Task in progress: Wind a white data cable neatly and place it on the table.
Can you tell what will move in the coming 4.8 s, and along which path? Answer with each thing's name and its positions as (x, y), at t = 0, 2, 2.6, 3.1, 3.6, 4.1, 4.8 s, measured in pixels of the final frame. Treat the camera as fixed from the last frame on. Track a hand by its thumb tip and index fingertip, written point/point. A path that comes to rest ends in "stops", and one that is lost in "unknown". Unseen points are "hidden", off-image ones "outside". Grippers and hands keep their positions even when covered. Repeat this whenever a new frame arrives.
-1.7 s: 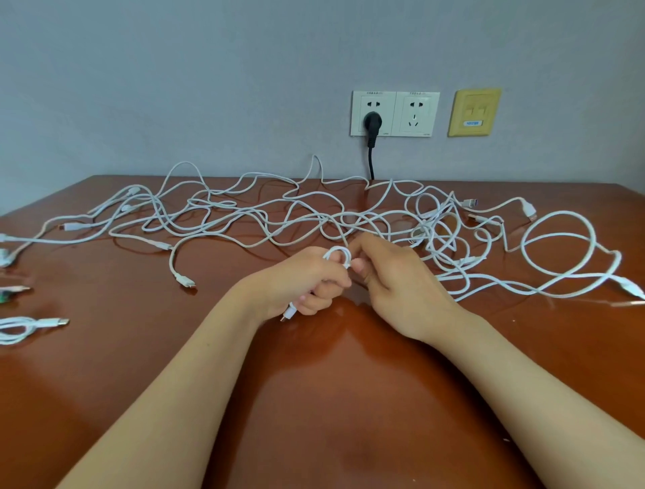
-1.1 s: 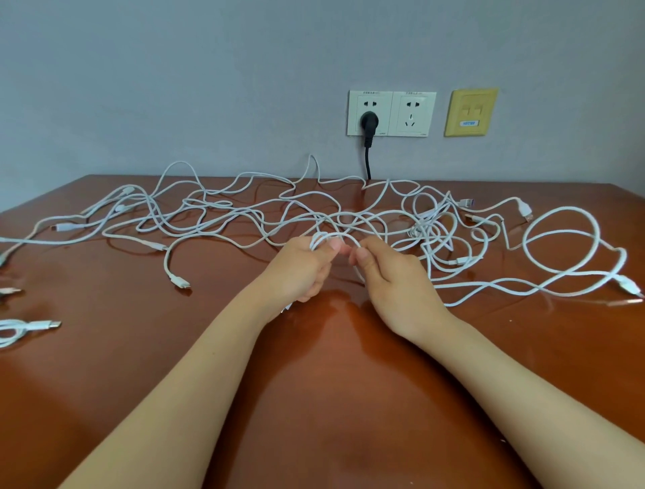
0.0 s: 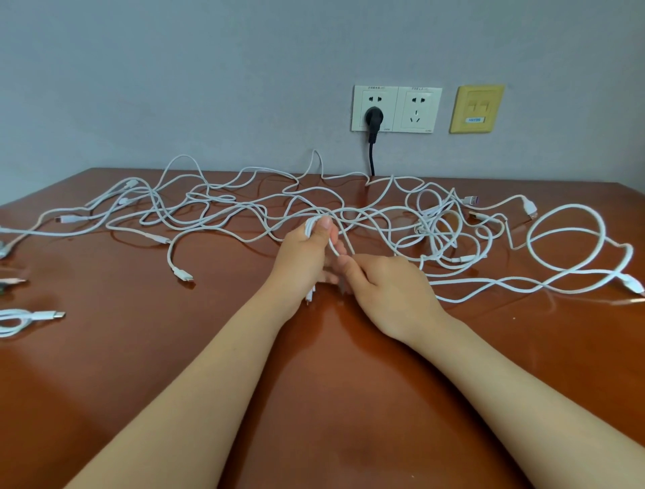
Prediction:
thin white data cable: (322, 237) (328, 280) (321, 240) (321, 239) (351, 245) (348, 265) (364, 260)
left hand: (325, 213)/(337, 240) (360, 221)/(354, 262) (327, 205)/(349, 231) (319, 203)/(330, 237) (348, 209)/(363, 250) (352, 201)/(393, 258) (373, 250)/(384, 262)
right hand: (339, 251)/(343, 282) (366, 232)/(362, 257) (365, 241)/(357, 253) (365, 249)/(344, 245) (342, 246)/(342, 241) (348, 245)/(346, 256) (380, 226)/(393, 250)

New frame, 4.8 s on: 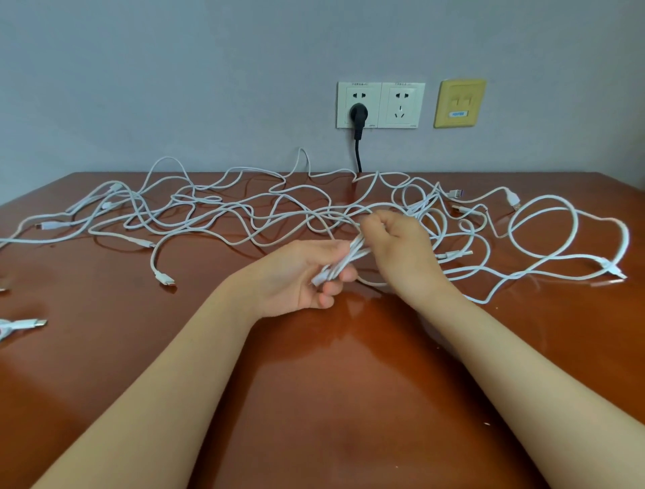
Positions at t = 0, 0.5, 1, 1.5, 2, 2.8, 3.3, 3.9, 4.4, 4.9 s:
thin white data cable: (348, 256) (361, 268) (357, 269) (361, 259) (340, 238) (334, 219) (337, 255) (366, 232) (335, 231) (370, 263)
left hand: (356, 246)/(367, 257) (376, 259)/(378, 283) (365, 243)/(382, 277) (361, 257)/(369, 275) (317, 249)/(326, 265) (316, 224)/(327, 246) (331, 254)/(333, 268) (357, 230)/(359, 256) (321, 230)/(321, 228) (351, 260)/(357, 263)
right hand: (363, 222)/(375, 245) (366, 221)/(384, 250) (367, 221)/(381, 249) (362, 216)/(380, 248) (368, 222)/(366, 236) (347, 246)/(347, 260) (336, 257)/(337, 258) (363, 240)/(360, 244) (337, 242)/(346, 257) (358, 240)/(365, 239)

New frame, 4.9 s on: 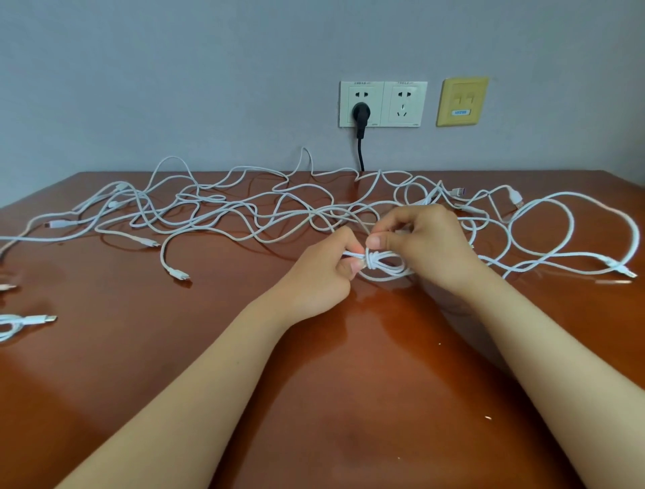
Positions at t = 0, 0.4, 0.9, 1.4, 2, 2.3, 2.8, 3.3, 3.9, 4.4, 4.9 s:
thin white data cable: (373, 260) (352, 219) (336, 222) (359, 244) (355, 251) (357, 256) (363, 258) (351, 255) (357, 252) (356, 249) (361, 245)
left hand: (355, 257)/(360, 260) (334, 224)/(344, 228) (322, 230)/(341, 208) (366, 244)/(375, 229) (365, 259)/(359, 234) (371, 259)/(366, 224) (365, 269)/(377, 228) (358, 262)/(362, 220) (363, 262)/(367, 217) (364, 258)/(362, 214) (371, 244)/(376, 213)
right hand: (361, 238)/(368, 237) (350, 238)/(355, 238) (328, 252)/(325, 232) (357, 218)/(354, 218) (350, 229)/(369, 233) (348, 236)/(366, 238) (355, 236)/(373, 245) (359, 246)/(356, 233) (358, 222)/(354, 230) (354, 232)/(351, 222) (360, 233)/(366, 225)

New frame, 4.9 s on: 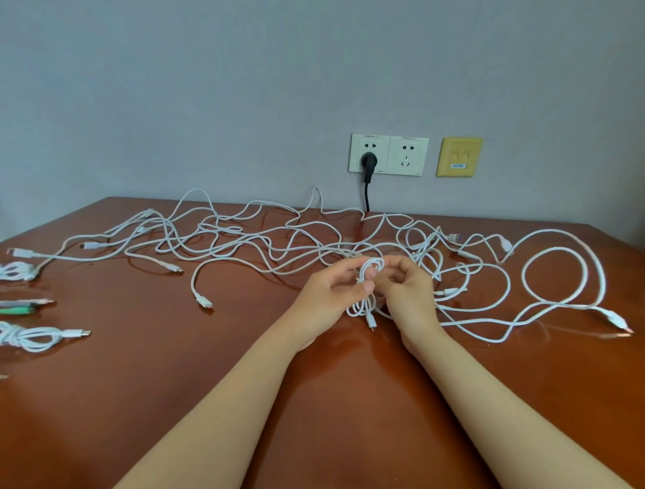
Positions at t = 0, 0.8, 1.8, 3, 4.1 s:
thin white data cable: (367, 284) (295, 285) (104, 289) (87, 304) (87, 304)
thick white data cable: (474, 321) (474, 321) (474, 321) (349, 297) (310, 275)
left hand: (375, 283)/(381, 257) (292, 263)/(280, 269) (80, 271)/(84, 280) (207, 294)/(213, 304) (292, 247)/(313, 255)
right hand: (366, 272)/(371, 266) (293, 294)/(286, 276) (138, 320)/(115, 292) (271, 283)/(285, 279) (315, 282)/(317, 284)

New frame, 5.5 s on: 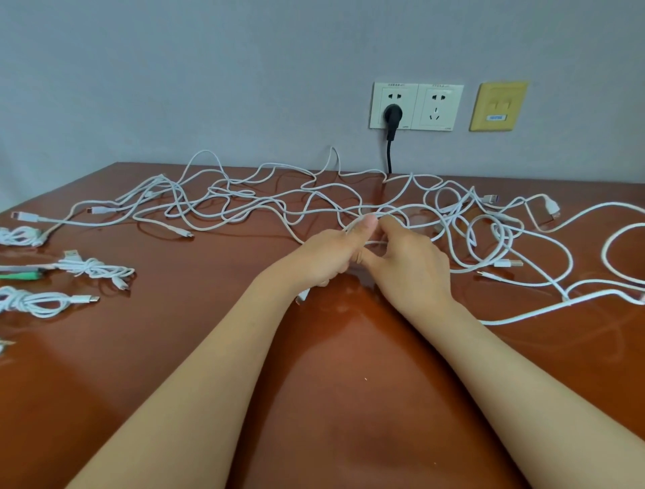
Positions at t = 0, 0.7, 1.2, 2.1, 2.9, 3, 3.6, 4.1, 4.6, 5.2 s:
thick white data cable: (368, 242) (336, 218) (336, 214) (316, 231) (302, 241) (307, 241) (336, 253) (337, 244) (343, 242) (348, 240)
left hand: (376, 209)/(370, 272) (332, 219)/(340, 233) (350, 212)/(362, 227) (320, 210)/(336, 220) (301, 201)/(313, 217) (313, 201)/(324, 221) (352, 203)/(357, 259) (358, 264)/(348, 263) (366, 254)/(357, 258) (364, 269)/(360, 265)
right hand: (348, 238)/(372, 233) (378, 226)/(378, 236) (367, 239)/(351, 232) (350, 241)/(350, 246) (350, 257)/(339, 260) (342, 248)/(336, 257) (330, 250)/(356, 244) (353, 251)/(346, 237) (369, 220)/(372, 236) (377, 229)/(367, 225)

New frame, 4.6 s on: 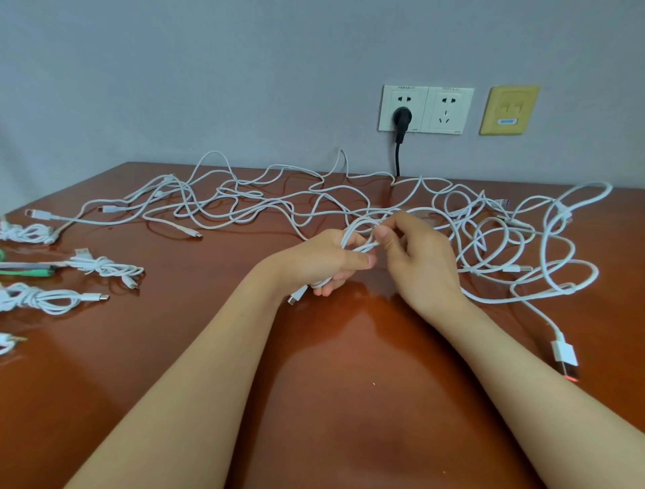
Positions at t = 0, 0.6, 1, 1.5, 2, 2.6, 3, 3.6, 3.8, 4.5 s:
thick white data cable: (351, 245) (357, 243) (356, 247) (322, 225) (347, 226) (336, 220) (346, 220) (349, 223) (351, 222) (307, 229)
left hand: (374, 257)/(365, 261) (372, 273)/(369, 268) (385, 270)/(367, 274) (339, 210)/(344, 233) (369, 215)/(379, 232) (357, 209)/(365, 227) (371, 213)/(386, 220) (374, 208)/(384, 230) (365, 212)/(369, 240) (299, 188)/(314, 200)
right hand: (378, 222)/(380, 239) (385, 232)/(376, 227) (379, 224)/(375, 216) (391, 227)/(387, 239) (367, 232)/(356, 230) (364, 229)/(371, 249) (375, 229)/(369, 250) (363, 233)/(362, 263) (360, 234)/(358, 266) (349, 244)/(354, 255)

